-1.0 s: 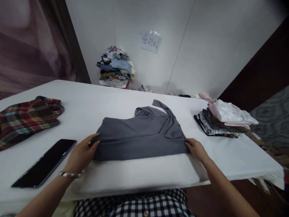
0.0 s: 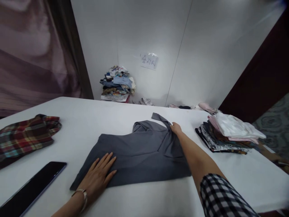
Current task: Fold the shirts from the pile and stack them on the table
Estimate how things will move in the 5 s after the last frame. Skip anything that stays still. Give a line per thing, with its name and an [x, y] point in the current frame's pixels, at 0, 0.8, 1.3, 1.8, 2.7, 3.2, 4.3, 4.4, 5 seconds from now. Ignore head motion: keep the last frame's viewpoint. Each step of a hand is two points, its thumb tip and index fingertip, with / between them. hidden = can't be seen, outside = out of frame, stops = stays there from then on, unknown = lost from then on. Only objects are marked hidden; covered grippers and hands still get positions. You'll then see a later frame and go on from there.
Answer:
gray shirt: [138, 154] [138, 156] [134, 158] [138, 155] [144, 156] [145, 156] [139, 157] [139, 156] [141, 159]
right hand: [171, 126]/[171, 124] [188, 113]/[184, 115] [172, 157]/[167, 154] [178, 164]/[172, 157] [182, 157]/[180, 153] [185, 153]/[182, 150] [190, 175]/[183, 162] [190, 179]/[181, 165] [193, 174]/[185, 170]

